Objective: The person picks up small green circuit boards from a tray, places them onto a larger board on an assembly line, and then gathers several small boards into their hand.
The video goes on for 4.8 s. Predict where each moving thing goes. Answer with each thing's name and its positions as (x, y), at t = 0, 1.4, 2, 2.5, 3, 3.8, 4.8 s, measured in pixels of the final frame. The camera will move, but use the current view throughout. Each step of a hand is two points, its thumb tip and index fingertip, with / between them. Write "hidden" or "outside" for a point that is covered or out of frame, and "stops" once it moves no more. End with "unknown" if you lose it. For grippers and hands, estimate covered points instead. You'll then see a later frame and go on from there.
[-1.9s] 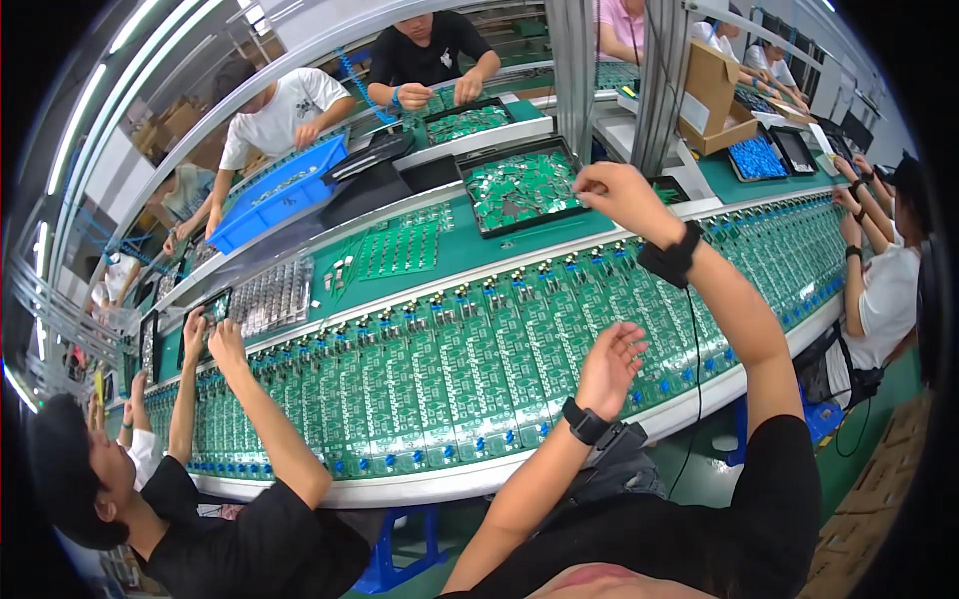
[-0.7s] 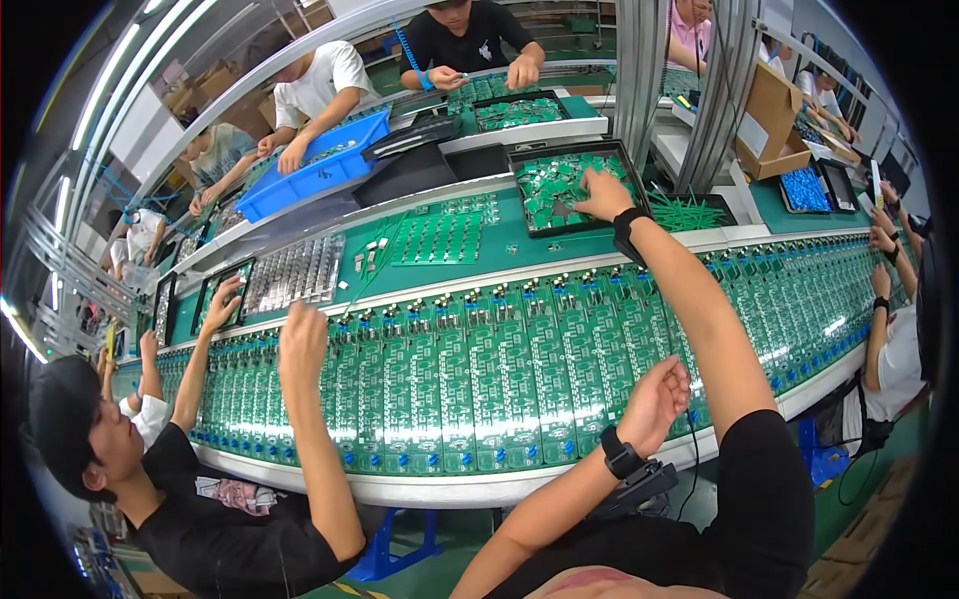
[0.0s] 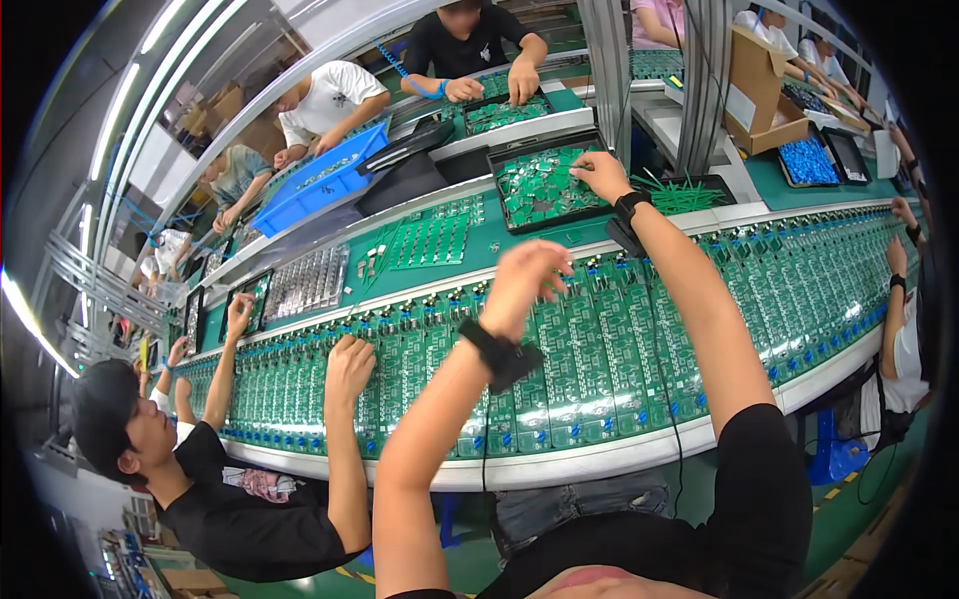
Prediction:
small bunch of green circuit boards: hidden hidden (623, 403) (615, 405) (679, 370) (688, 396) (684, 401)
small green circuit board: hidden (816, 250) (790, 245) (787, 241) hidden hidden hidden
left hand: (557, 245)/(568, 260) (637, 362)/(645, 382) (626, 381)/(631, 399) (619, 382)/(625, 399) (671, 336)/(695, 332) (683, 362)/(703, 371) (688, 371)/(698, 368)
right hand: (571, 171)/(575, 165) (814, 249)/(815, 244) (793, 250)/(793, 240) (795, 247)/(790, 238) (767, 264)/(762, 244) (794, 241)/(794, 235) (791, 239)/(789, 237)

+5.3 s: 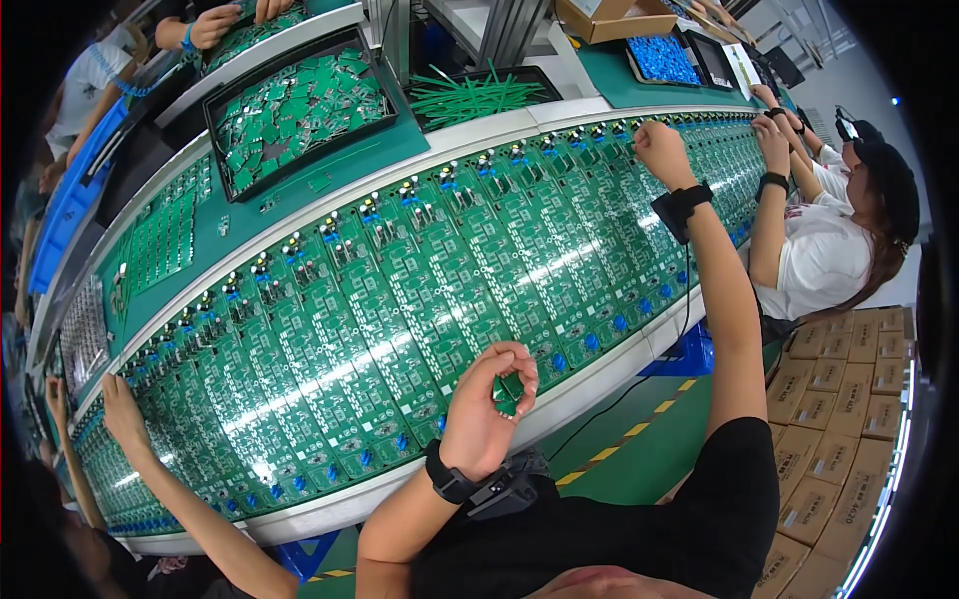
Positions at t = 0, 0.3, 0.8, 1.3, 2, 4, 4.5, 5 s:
small bunch of green circuit boards: (506, 394) (508, 396) (504, 396) (512, 371) (526, 388) hidden (522, 386) (525, 385)
small green circuit board: hidden hidden hidden hidden (543, 347) (648, 139) (654, 141) (648, 135)
left hand: (506, 358)/(523, 355) (508, 358)/(524, 358) (504, 352)/(530, 341) (476, 328)/(520, 300) (512, 340)/(549, 338) unknown
right hand: (637, 146)/(639, 142) (636, 144)/(638, 141) (634, 141)/(639, 135) (529, 372)/(512, 351) (578, 369)/(552, 353) (653, 137)/(653, 133) stops

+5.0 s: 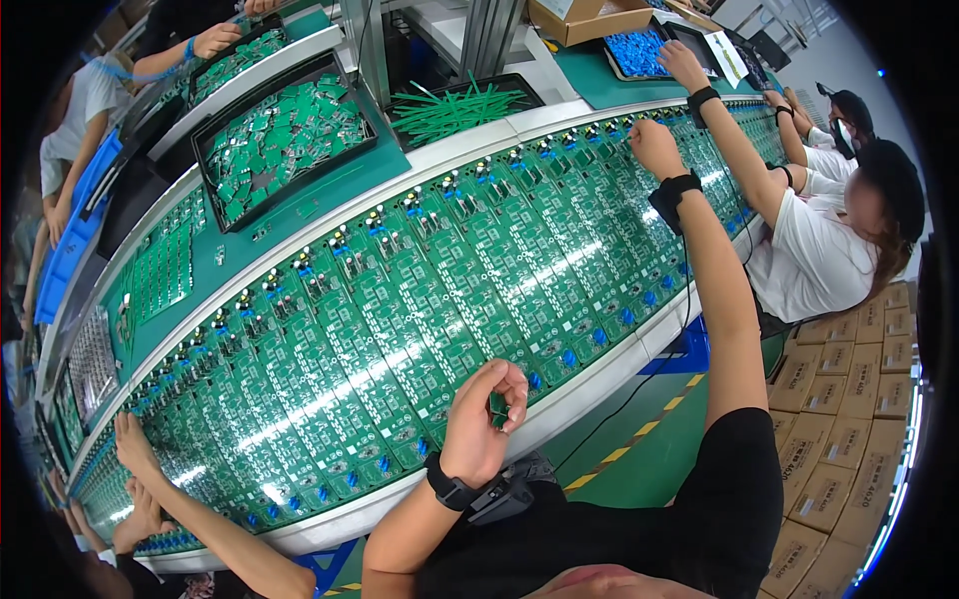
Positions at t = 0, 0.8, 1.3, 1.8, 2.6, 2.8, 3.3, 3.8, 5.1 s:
small bunch of green circuit boards: (498, 409) (483, 388) (497, 404) (502, 404) (505, 403) (506, 403) (507, 403) (508, 402) (517, 406)
small green circuit board: hidden hidden (544, 274) (630, 146) (624, 143) (623, 142) (621, 140) (619, 138) hidden
left hand: (500, 366)/(516, 381) (433, 345)/(490, 309) (460, 348)/(504, 321) (482, 356)/(522, 331) (488, 355)/(526, 337) (488, 353)/(525, 345) (492, 353)/(517, 364) (493, 352)/(519, 365) (502, 350)/(533, 361)
right hand: (634, 138)/(634, 132) (503, 391)/(484, 368) (573, 283)/(554, 266) (636, 154)/(629, 136) (632, 151)/(622, 133) (632, 150)/(623, 132) (632, 149)/(622, 132) (631, 145)/(618, 131) (317, 126)/(358, 103)

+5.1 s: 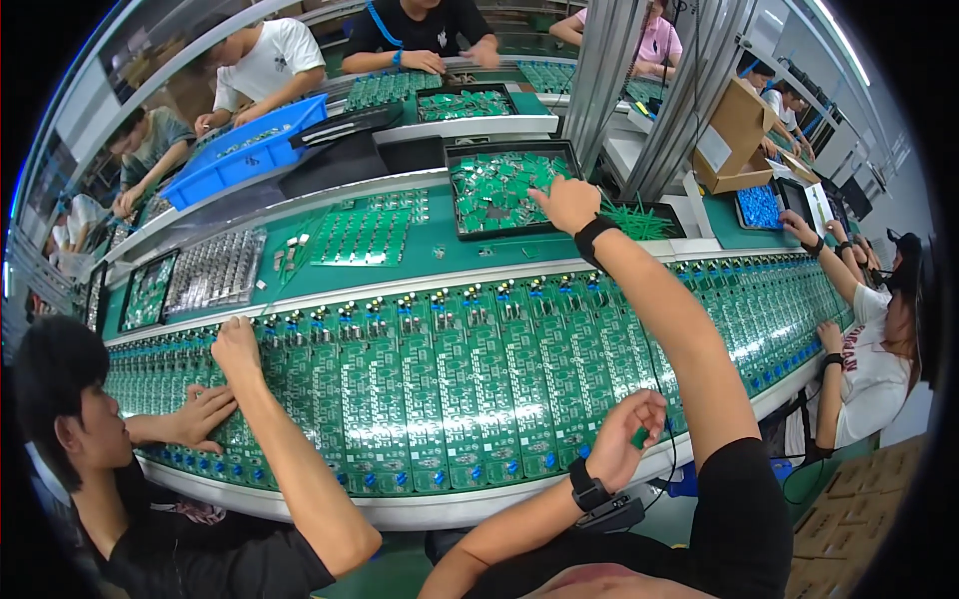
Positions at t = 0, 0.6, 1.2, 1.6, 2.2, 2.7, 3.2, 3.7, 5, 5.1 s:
small bunch of green circuit boards: (640, 437) (637, 433) (633, 428) (632, 428) (631, 415) hidden hidden hidden hidden hidden
large handful of small green circuit boards: hidden (511, 200) (544, 182) (564, 182) (642, 364) (643, 396) (634, 409) (640, 411) (643, 431) (643, 431)
small green circuit board: hidden hidden hidden hidden hidden hidden hidden (655, 382) (728, 381) (742, 361)
left hand: (643, 393)/(660, 406) (637, 387)/(652, 402) (630, 382)/(645, 396) (630, 385)/(643, 397) (605, 369)/(627, 369) (620, 372)/(643, 370) (632, 369)/(662, 357) (631, 377)/(651, 376) (646, 398)/(665, 402) (646, 398)/(665, 402)
right hand: (531, 194)/(561, 189) (511, 212)/(523, 188) (531, 174)/(541, 172) (556, 145)/(557, 150) (629, 360)/(634, 343) (627, 393)/(640, 378) (651, 397)/(648, 381) (663, 384)/(668, 368) (716, 397)/(721, 386) (740, 371)/(743, 360)

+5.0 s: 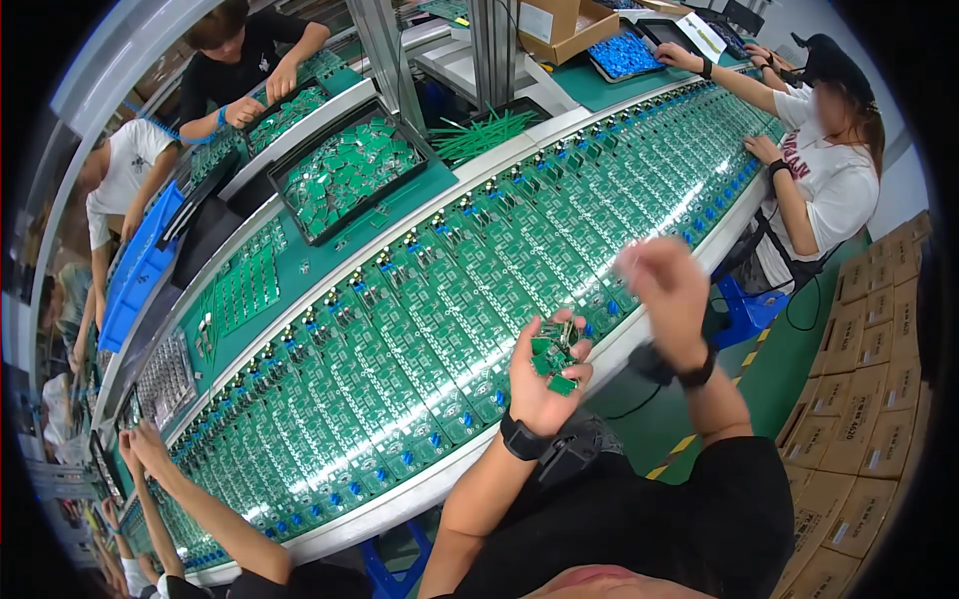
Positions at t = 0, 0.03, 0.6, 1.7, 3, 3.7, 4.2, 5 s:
large handful of small green circuit boards: (554, 356) (553, 357) (538, 346) hidden (536, 334) (535, 329) stops
small green circuit board: (622, 265) (637, 232) (635, 134) (623, 128) hidden hidden hidden hidden
small green circuit board: hidden hidden hidden hidden (541, 308) (647, 129) (646, 129) (629, 131)
left hand: (542, 319)/(567, 314) (540, 320)/(565, 315) (520, 312)/(545, 308) unknown
right hand: (615, 290)/(614, 276) (640, 245)/(638, 230) (639, 132)/(635, 129) (633, 127)/(628, 126) (565, 321)/(551, 303) (645, 129)/(649, 128) (642, 128)/(648, 126) (629, 134)/(630, 132)

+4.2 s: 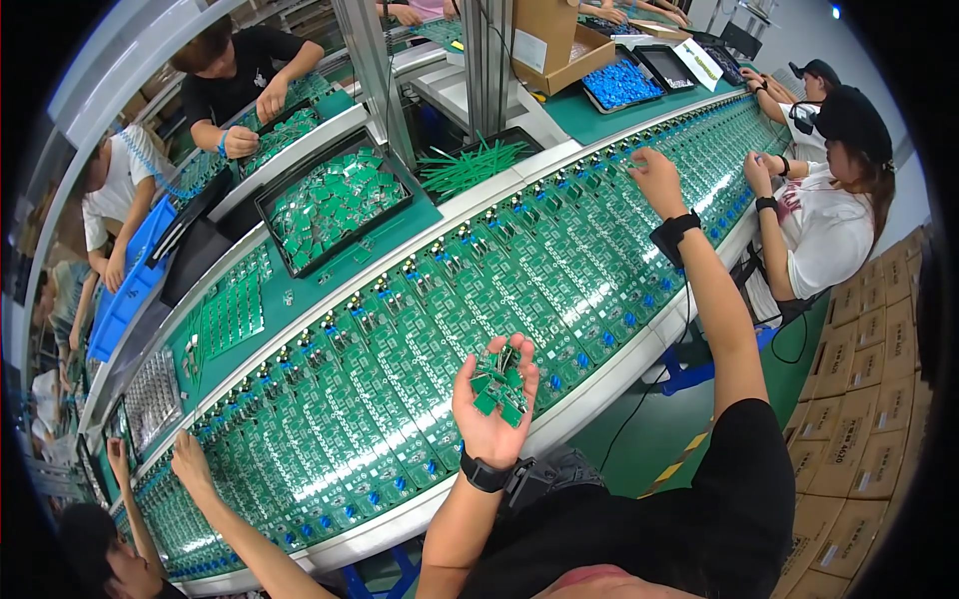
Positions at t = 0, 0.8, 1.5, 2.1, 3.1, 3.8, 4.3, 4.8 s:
large handful of small green circuit boards: (498, 385) (503, 385) (507, 384) (508, 373) stops
small green circuit board: (632, 165) (616, 167) (608, 164) (613, 161) hidden hidden hidden hidden
small green circuit board: hidden hidden hidden hidden (534, 396) (614, 218) (630, 157) (628, 155)
left hand: (474, 358)/(498, 343) (480, 357)/(502, 343) (480, 356)/(506, 340) (480, 347)/(510, 323) (487, 343)/(518, 314) (487, 348)/(515, 324) stops
right hand: (629, 165)/(635, 162) (616, 170)/(617, 167) (609, 159)/(611, 160) (614, 155)/(616, 156) (539, 406)/(536, 386) (626, 228)/(622, 214) (632, 162)/(629, 157) (634, 156)/(629, 155)

